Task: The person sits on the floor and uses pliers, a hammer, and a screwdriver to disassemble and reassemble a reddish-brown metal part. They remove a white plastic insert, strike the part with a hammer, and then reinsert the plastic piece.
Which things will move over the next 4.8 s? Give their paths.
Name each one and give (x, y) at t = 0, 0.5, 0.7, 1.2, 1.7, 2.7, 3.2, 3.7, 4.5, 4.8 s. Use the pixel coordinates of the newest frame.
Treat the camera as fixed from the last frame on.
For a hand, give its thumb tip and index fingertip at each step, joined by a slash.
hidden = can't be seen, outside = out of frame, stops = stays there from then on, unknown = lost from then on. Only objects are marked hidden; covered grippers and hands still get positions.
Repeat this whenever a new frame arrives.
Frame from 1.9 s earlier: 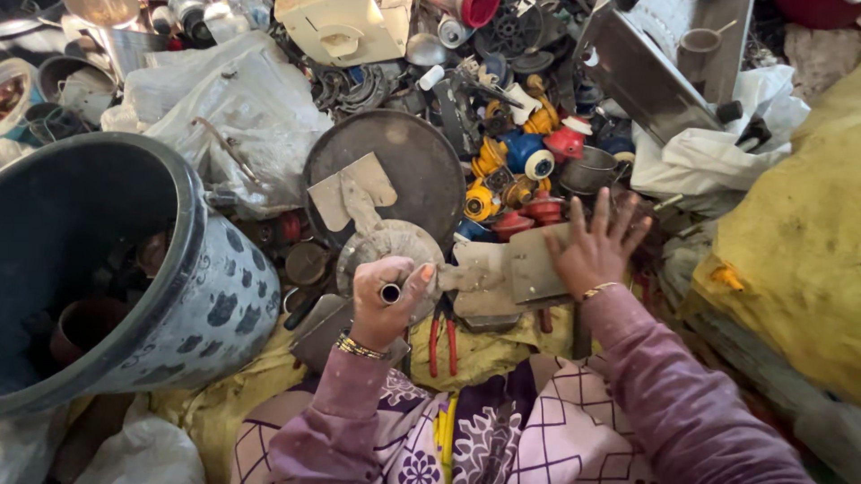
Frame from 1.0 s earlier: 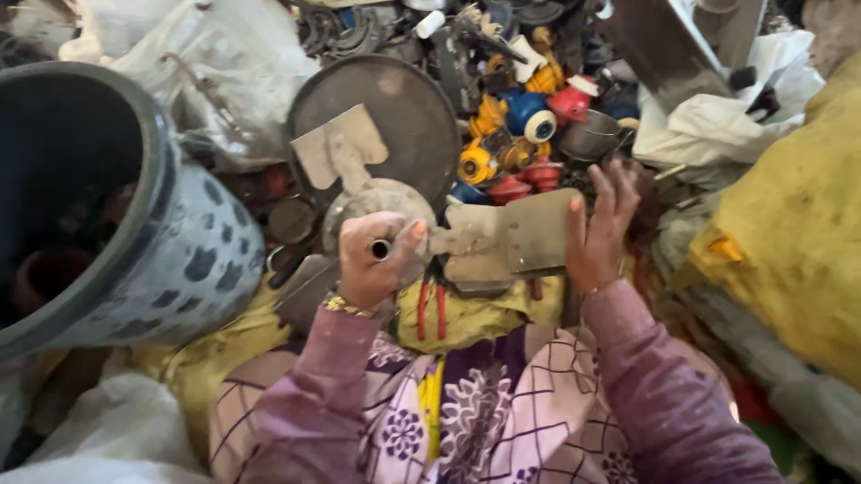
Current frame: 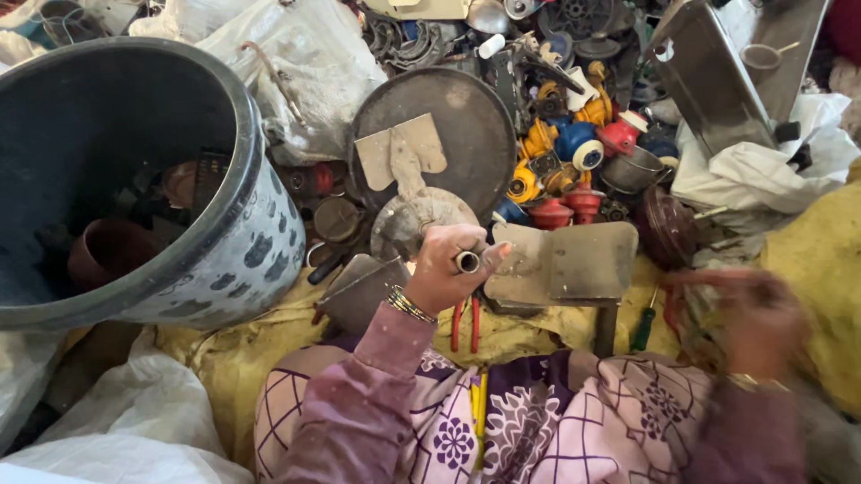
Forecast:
old ceiling fan with metal rod and folded blades: (428, 239) (433, 228) (423, 216) (411, 211) (407, 212) (396, 227) (397, 231) (396, 232) stops
red-handled screwdriver: (700, 280) (547, 237) (503, 219) hidden hidden (517, 259) (523, 262) (519, 263) (512, 264) (507, 265)
left hand: (509, 253)/(471, 262) (503, 265)/(491, 241) (509, 249)/(500, 235) (518, 228)/(490, 229) (520, 225)/(491, 229) (523, 224)/(512, 216) (524, 229)/(520, 213) (524, 230)/(518, 209) (520, 220)/(519, 211) (522, 221)/(518, 209)
right hand: (725, 277)/(727, 288) (622, 190)/(614, 231) (575, 183)/(572, 229) (587, 187)/(571, 234) (576, 188)/(564, 235) (549, 271)/(548, 268) (554, 268)/(563, 261) (561, 278)/(554, 265) (560, 271)/(550, 265) (553, 268)/(544, 262)

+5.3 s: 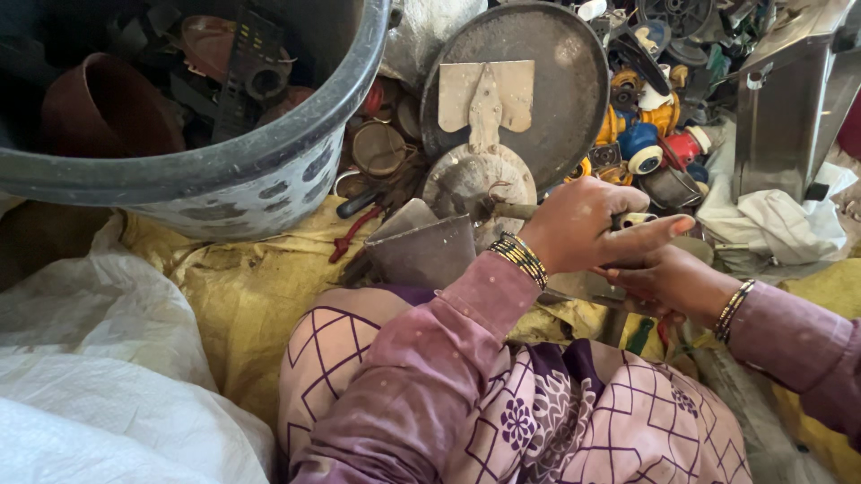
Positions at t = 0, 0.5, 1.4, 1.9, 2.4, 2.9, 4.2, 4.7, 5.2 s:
red-handled screwdriver: (601, 272) (603, 270) (606, 268) (606, 268) (608, 269) (609, 267) (590, 247) stops
left hand: (674, 237)/(646, 217) (670, 227)/(638, 216) (677, 212)/(633, 214) (681, 210)/(622, 218) (681, 210)/(619, 219) (677, 212)/(626, 213) (659, 190)/(627, 193) stops
right hand: (610, 273)/(612, 283) (565, 293)/(562, 291) (613, 275)/(602, 272) (613, 271)/(608, 276) (612, 266)/(612, 281) (615, 268)/(606, 274) (603, 268)/(602, 253) (605, 275)/(601, 247) (619, 266)/(627, 238)

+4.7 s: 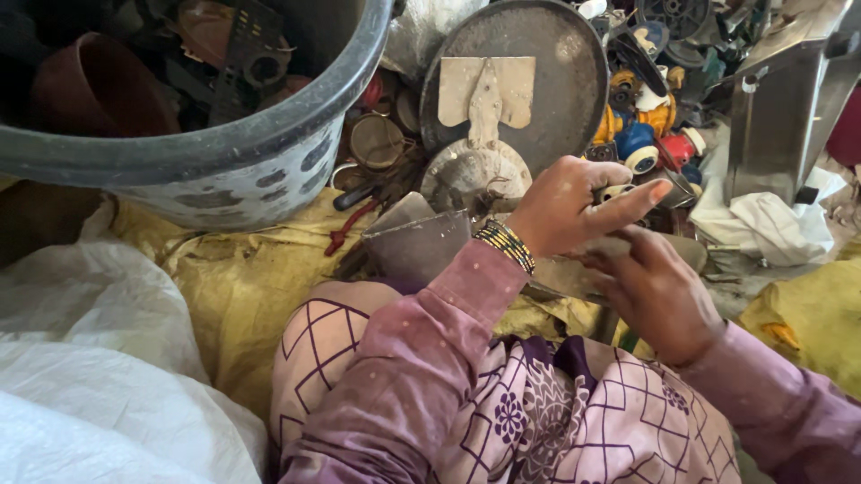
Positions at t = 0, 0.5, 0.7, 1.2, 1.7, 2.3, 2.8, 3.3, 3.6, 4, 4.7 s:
old ceiling fan with metal rod and folded blades: (479, 198) (479, 200) (479, 197) (484, 200) (490, 200) (484, 198) (489, 191) (492, 193) stops
red-handled screwdriver: (581, 255) (587, 255) (581, 253) (592, 252) (599, 254) (664, 220) (651, 172) (653, 175) (663, 184) (661, 188) (661, 199)
left hand: (657, 202)/(626, 198) (658, 203)/(625, 202) (656, 201)/(623, 205) (653, 207)/(622, 204) (655, 210)/(629, 205) (629, 247)/(650, 214) (631, 211)/(644, 165) (631, 211)/(647, 168) (631, 225)/(651, 177) (626, 223)/(648, 182) (633, 234)/(649, 201)
right hand: (603, 280)/(600, 251) (617, 270)/(624, 243) (611, 276)/(601, 257) (613, 275)/(595, 248) (613, 264)/(621, 229) (718, 236)/(721, 208) (510, 243)/(524, 216) (546, 283)/(545, 275) (537, 275)/(543, 265) (556, 218)/(559, 197) (756, 210)/(704, 188)

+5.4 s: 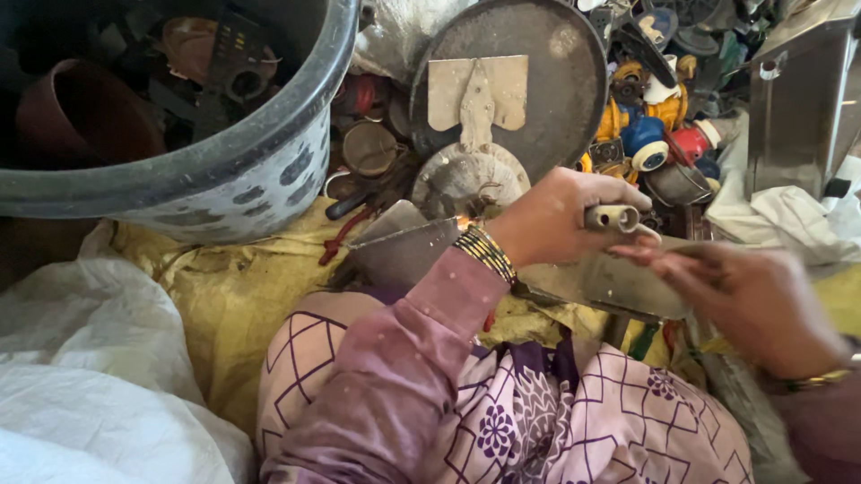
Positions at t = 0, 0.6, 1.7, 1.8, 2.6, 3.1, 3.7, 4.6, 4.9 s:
left hand: (631, 242)/(647, 202) (631, 246)/(646, 210) (630, 242)/(642, 214) (634, 244)/(642, 216) (634, 240)/(641, 215) (644, 237)/(641, 217) (643, 239)/(638, 217) (623, 229)/(630, 215) (622, 225)/(634, 201)
right hand: (656, 268)/(671, 250) (628, 263)/(638, 244) (604, 264)/(618, 270) (609, 256)/(615, 261) (605, 253)/(632, 273) (610, 254)/(638, 275) (620, 254)/(639, 273) (623, 246)/(613, 244) (608, 257)/(608, 250)

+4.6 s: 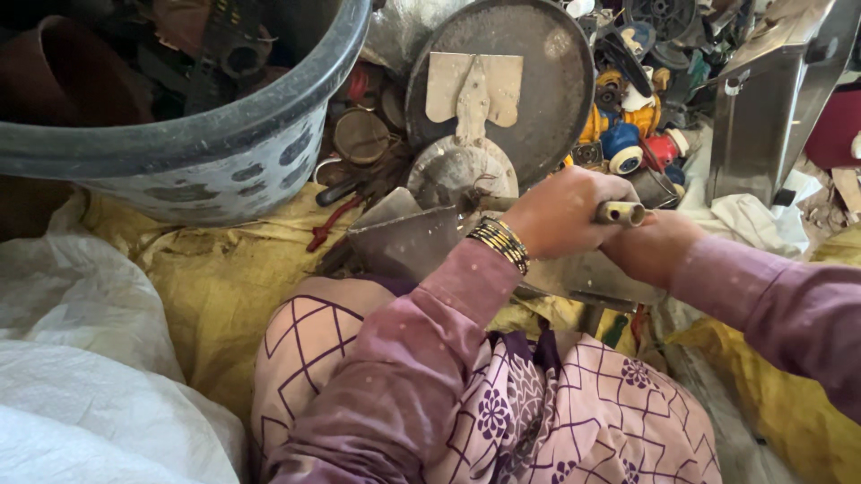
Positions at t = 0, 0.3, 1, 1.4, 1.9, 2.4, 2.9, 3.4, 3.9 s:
old ceiling fan with metal rod and folded blades: (465, 195) (470, 195) (475, 196) (472, 194) (473, 193) (473, 193) (483, 197) (490, 202) (497, 196)
left hand: (624, 222)/(631, 210) (625, 218)/(636, 196) (630, 215)/(638, 200) (628, 214)/(637, 199) (629, 218)/(640, 198) (630, 218)/(641, 199) (633, 223)/(648, 202) (647, 219)/(647, 205) (646, 229)/(660, 208)
right hand: (611, 243)/(601, 242) (599, 253)/(598, 246) (604, 252)/(600, 243) (603, 250)/(599, 241) (605, 250)/(602, 238) (607, 252)/(605, 239) (601, 245)/(608, 247) (595, 262)/(595, 257) (624, 253)/(614, 239)

